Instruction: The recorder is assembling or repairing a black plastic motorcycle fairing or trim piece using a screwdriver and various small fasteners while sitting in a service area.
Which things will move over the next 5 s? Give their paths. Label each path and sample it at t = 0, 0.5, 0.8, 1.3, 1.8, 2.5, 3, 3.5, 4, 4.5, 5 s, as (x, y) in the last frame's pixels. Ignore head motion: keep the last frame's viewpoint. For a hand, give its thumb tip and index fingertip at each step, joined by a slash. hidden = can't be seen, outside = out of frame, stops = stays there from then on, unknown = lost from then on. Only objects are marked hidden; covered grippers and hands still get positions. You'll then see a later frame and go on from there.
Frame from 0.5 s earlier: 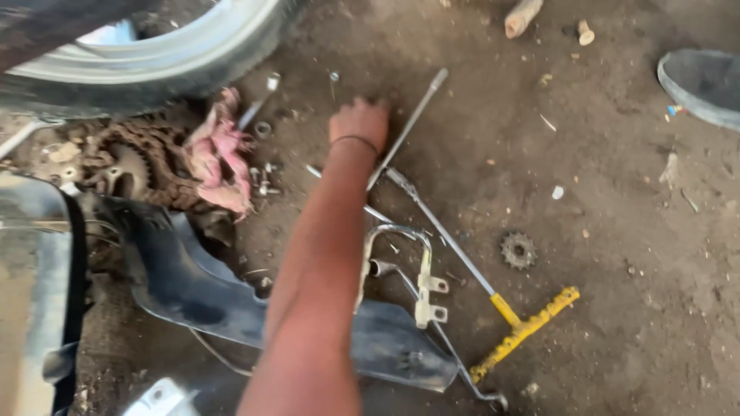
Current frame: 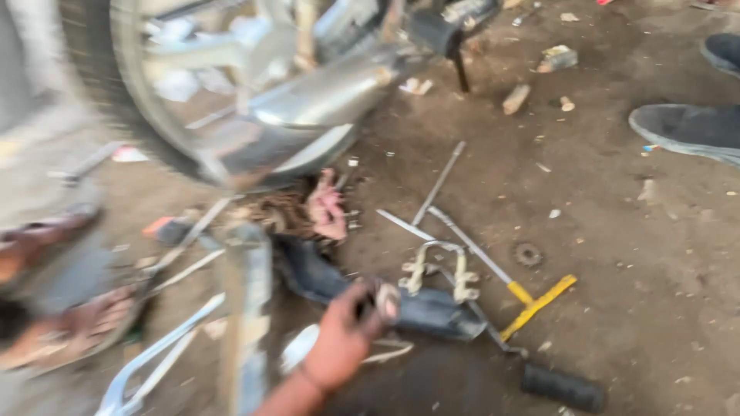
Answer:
small dark metal bracket: (379, 303) outside outside outside outside outside outside outside outside (394, 396) outside
broken black plastic fragment: hidden hidden hidden outside outside hidden hidden hidden outside (399, 413) outside
left hand: (394, 308)/(392, 290) outside outside outside outside outside outside outside outside/(487, 398) (433, 373)/(426, 348) (447, 395)/(468, 390)

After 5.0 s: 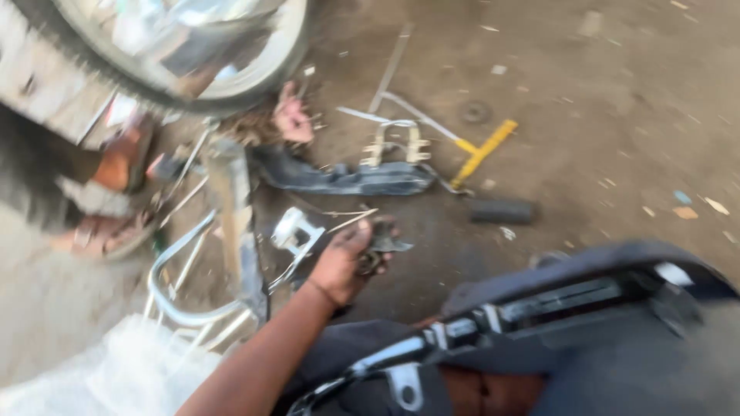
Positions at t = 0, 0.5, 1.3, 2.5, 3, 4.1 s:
green-handled screwdriver: (628, 312) (544, 240) (416, 244) (401, 257) (417, 260) (515, 264)
small dark metal bracket: (376, 245) (354, 237) (350, 240) (361, 251) (370, 245) (465, 241)
broken black plastic fragment: (395, 244) (369, 237) hidden hidden hidden hidden
left hand: (362, 222)/(383, 221) (347, 208)/(371, 206) (342, 213)/(367, 206) (350, 218)/(370, 215) (359, 218)/(373, 226) (402, 243)/(403, 248)
right hand: (646, 315)/(637, 282) (565, 271)/(539, 228) (449, 282)/(430, 242) (411, 286)/(406, 252) (434, 298)/(421, 246) (549, 318)/(525, 267)

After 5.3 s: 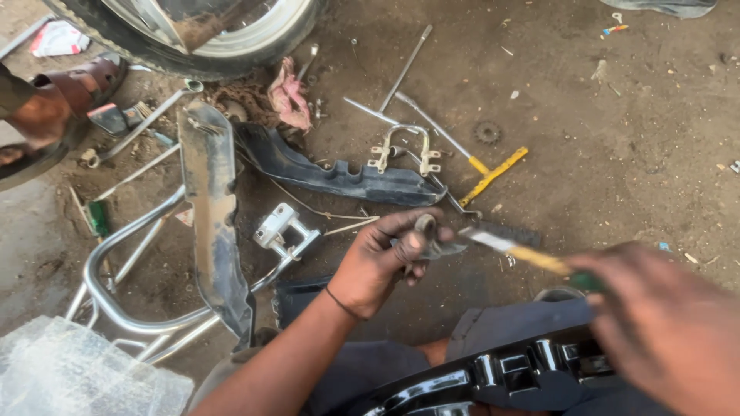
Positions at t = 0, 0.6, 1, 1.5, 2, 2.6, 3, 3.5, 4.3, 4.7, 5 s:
small dark metal bracket: (425, 237) (393, 256) (396, 259) (419, 265) (425, 272) (423, 270) (423, 274) (426, 286) stops
broken black plastic fragment: (445, 246) (410, 260) (412, 260) (426, 261) (431, 272) (428, 272) (430, 285) (430, 297) (435, 300) (436, 302) (439, 291)
left hand: (424, 241)/(438, 218) (388, 219)/(421, 229) (394, 227)/(423, 229) (417, 232)/(438, 238) (425, 243)/(445, 251) (426, 245)/(438, 255) (427, 252)/(440, 261) (432, 269)/(448, 264) (428, 268)/(428, 254) (425, 263)/(437, 256) (420, 251)/(439, 251)

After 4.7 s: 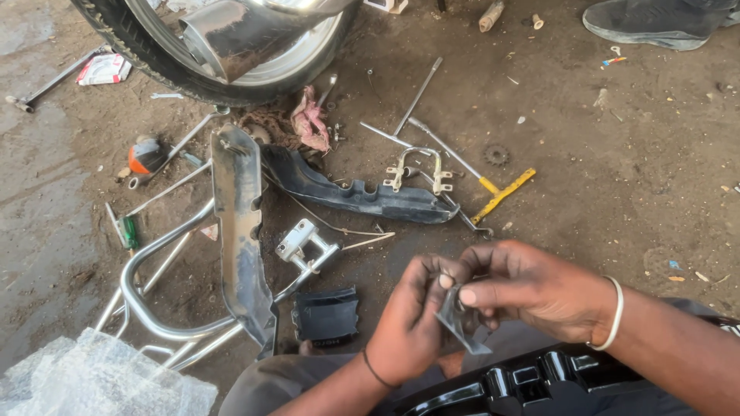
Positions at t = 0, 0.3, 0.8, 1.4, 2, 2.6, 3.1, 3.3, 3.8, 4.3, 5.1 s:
small dark metal bracket: (446, 306) (446, 306) (440, 304) (437, 300) (435, 312) (439, 303) (423, 279) (388, 255) (440, 266) (415, 281) (441, 268)
broken black plastic fragment: (460, 321) (464, 311) (453, 308) (445, 304) (451, 298) (451, 297) (448, 286) (479, 255) hidden hidden hidden
left hand: (449, 284)/(460, 277) (444, 272)/(461, 273) (438, 272)/(454, 282) (430, 273)/(447, 285) (435, 275)/(456, 286) (439, 268)/(460, 284) (417, 254)/(435, 268) (382, 239)/(398, 249) (431, 247)/(439, 265) (413, 249)/(423, 253) (445, 270)/(431, 229)
right hand: (469, 297)/(459, 286) (475, 286)/(468, 279) (462, 307)/(457, 281) (456, 299)/(455, 276) (459, 291)/(460, 279) (467, 293)/(455, 280) (470, 295)/(475, 285) (488, 250)/(492, 246) (469, 257)/(473, 234) (472, 284)/(460, 248) (456, 291)/(452, 265)

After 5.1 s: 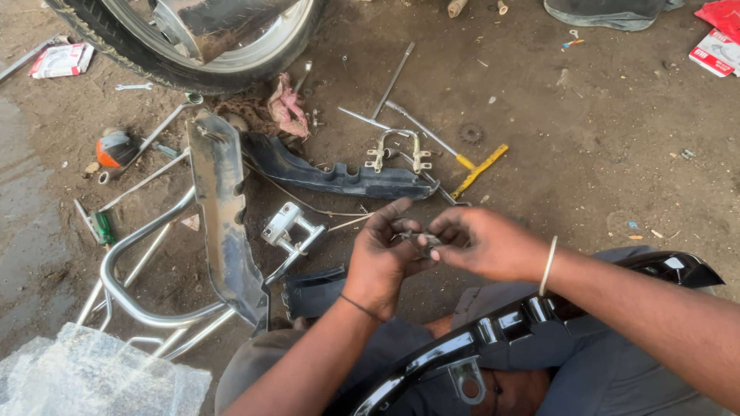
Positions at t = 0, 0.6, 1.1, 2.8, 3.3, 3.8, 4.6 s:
green-handled screwdriver: hidden hidden hidden (629, 289) (614, 276) (574, 270) (434, 299)
small dark metal bracket: (419, 240) (431, 249) (424, 252) hidden hidden (413, 262) (389, 271)
left hand: (422, 240)/(407, 203) (420, 224)/(430, 223) (414, 228)/(433, 228) unknown
right hand: (434, 260)/(429, 237) (437, 260)/(433, 235) (434, 254)/(428, 234) (663, 370)/(656, 330) (611, 314)/(602, 314) (651, 301)/(624, 264) (467, 361)/(444, 311)

